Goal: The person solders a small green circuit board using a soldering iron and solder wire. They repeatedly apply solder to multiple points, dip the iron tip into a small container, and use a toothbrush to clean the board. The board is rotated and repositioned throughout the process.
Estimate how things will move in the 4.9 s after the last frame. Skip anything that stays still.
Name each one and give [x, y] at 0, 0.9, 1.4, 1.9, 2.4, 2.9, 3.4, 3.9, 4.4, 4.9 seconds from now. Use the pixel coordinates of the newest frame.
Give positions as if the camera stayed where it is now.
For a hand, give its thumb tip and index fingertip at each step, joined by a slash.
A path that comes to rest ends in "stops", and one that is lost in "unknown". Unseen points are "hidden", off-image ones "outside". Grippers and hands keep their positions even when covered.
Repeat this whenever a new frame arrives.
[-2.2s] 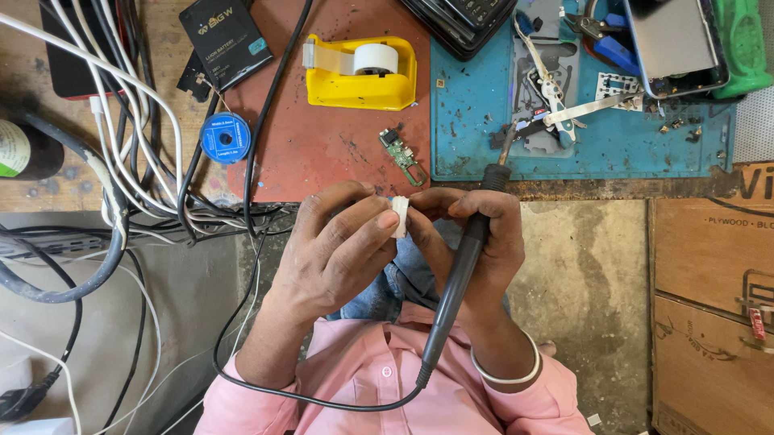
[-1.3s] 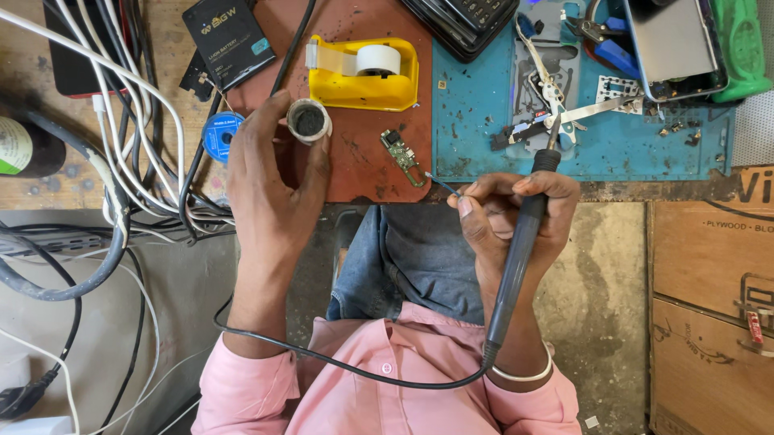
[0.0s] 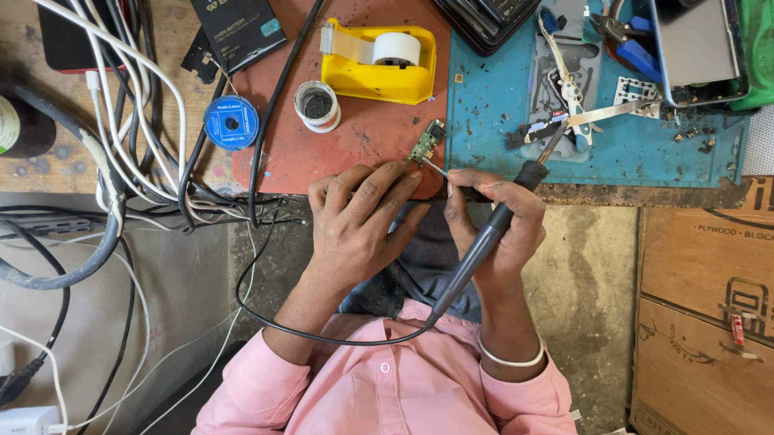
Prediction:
grey soldering iron: [493, 230] [483, 224] [493, 230] [486, 227] [489, 228] [488, 224] [483, 222] [482, 218] [480, 216] [491, 212]
right hand: [451, 186]/[493, 189] [448, 188]/[482, 182] [454, 184]/[498, 188] [449, 184]/[485, 185] [452, 190]/[494, 187] [451, 183]/[495, 181] [452, 183]/[483, 180] [449, 181]/[482, 175] [449, 184]/[481, 173] [452, 177]/[493, 172]

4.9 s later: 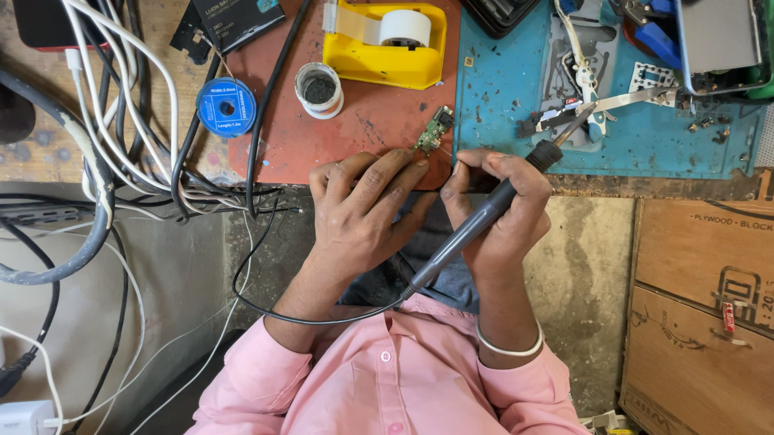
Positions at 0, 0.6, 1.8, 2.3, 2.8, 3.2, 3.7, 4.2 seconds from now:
grey soldering iron: [497, 203] [493, 206] [346, 139] [527, 238] [549, 232] [539, 234] stops
thin blue applicator stick: [449, 153] [446, 158] hidden [322, 93] stops
left hand: [422, 194]/[420, 163] [424, 193]/[420, 163] [418, 216]/[416, 175] [430, 204]/[427, 169] [427, 134]/[395, 132] [429, 137]/[386, 137] [430, 135]/[385, 133] [429, 133]/[389, 129]
right hand: [457, 167]/[501, 162] [455, 168]/[496, 167] [339, 124]/[331, 101] [489, 201]/[516, 168] [482, 192]/[499, 169] [475, 190]/[492, 168] stops

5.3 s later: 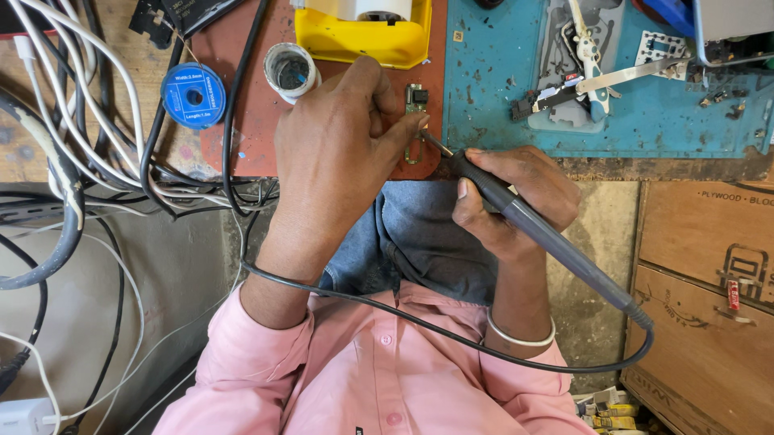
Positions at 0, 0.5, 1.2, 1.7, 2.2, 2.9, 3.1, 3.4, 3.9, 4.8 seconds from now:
grey soldering iron: [528, 219] [530, 220] [536, 223] [533, 221] [530, 221] [537, 222] [536, 223] [543, 224] stops
right hand: [459, 175]/[481, 153] [458, 174]/[479, 153] [465, 177]/[484, 153] [461, 177]/[480, 153] [459, 179]/[479, 154] [466, 177]/[484, 153] [465, 179]/[486, 156] [470, 180]/[489, 155] [477, 178]/[494, 157] [485, 181]/[504, 152]

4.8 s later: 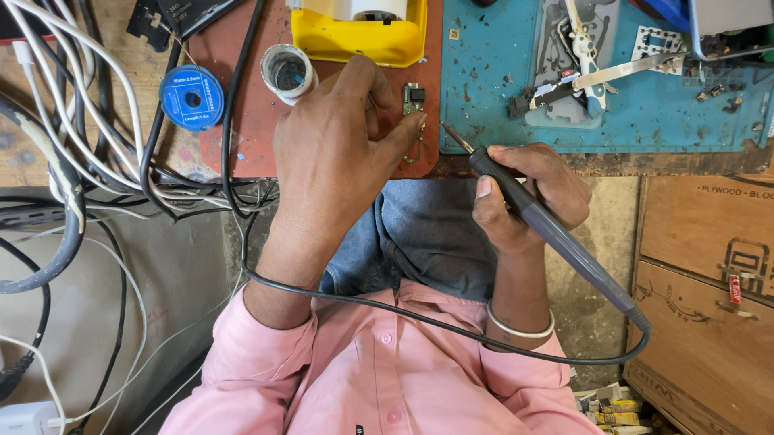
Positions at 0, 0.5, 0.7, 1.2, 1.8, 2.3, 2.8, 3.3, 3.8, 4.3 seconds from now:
small green circuit board: [414, 120] [413, 120] [413, 118] [419, 127] [422, 129] [400, 137] stops
left hand: [419, 118]/[375, 110] [365, 136]/[363, 126] [399, 156]/[381, 133] [367, 160]/[370, 132] [412, 141]/[414, 93] [405, 191]/[388, 149] [420, 196]/[402, 156] [421, 198]/[399, 155] [423, 195]/[397, 152] [423, 195]/[397, 146]
right hand: [483, 179]/[502, 150] [489, 181]/[508, 148] [492, 180]/[511, 147] [495, 178]/[515, 149] [498, 183]/[525, 160] [469, 187]/[487, 165] [456, 187]/[476, 161] [450, 189]/[471, 160] [445, 197]/[469, 159] [454, 190]/[475, 162]

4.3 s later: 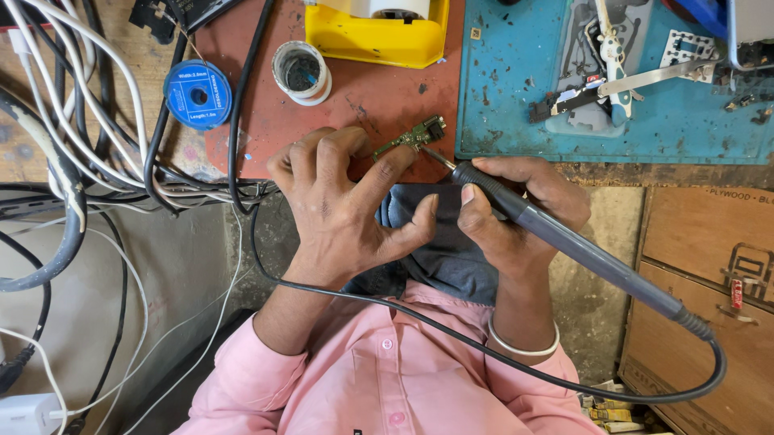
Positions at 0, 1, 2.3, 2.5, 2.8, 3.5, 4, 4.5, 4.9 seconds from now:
grey soldering iron: [556, 232] [557, 234] [510, 254] [519, 256] [522, 256] [531, 228] stops
left hand: [433, 197]/[408, 147] [430, 196]/[408, 147] [402, 150]/[356, 138] [403, 149]/[355, 139] [402, 150]/[354, 140] [384, 162]/[363, 128] [386, 171]/[379, 157] [408, 192]/[387, 167] [403, 164]/[395, 113]
right hand: [466, 195]/[488, 165] [469, 191]/[490, 170] [453, 204]/[473, 184] [459, 206]/[478, 183] [464, 206]/[483, 184] [506, 191]/[529, 163] stops

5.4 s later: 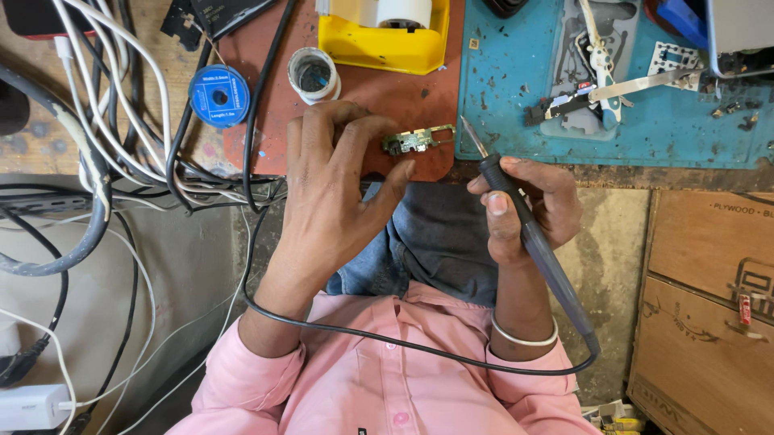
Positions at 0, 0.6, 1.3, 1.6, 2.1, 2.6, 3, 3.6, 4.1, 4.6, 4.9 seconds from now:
grey soldering iron: [530, 230] [527, 229] [529, 235] [527, 236] [527, 237] [520, 238] [532, 247] [531, 257] [526, 255] stops
thin blue applicator stick: [319, 80] [363, 121] [408, 165] stops
left hand: [405, 170]/[388, 131] [332, 94]/[319, 79] [395, 192]/[388, 183] [403, 189]/[406, 179] [401, 187]/[397, 182] [401, 191]/[403, 185] [404, 187]/[402, 183] [395, 196]/[405, 177] [395, 194]/[404, 177] stops
right hand: [500, 194]/[517, 168] [498, 188]/[516, 162] [492, 192]/[513, 170] [488, 194]/[513, 175] [489, 196]/[510, 178] [483, 194]/[520, 177] [478, 190]/[504, 172] [470, 200]/[499, 181] [461, 198]/[488, 181] [447, 214]/[479, 179] [445, 215]/[479, 182]

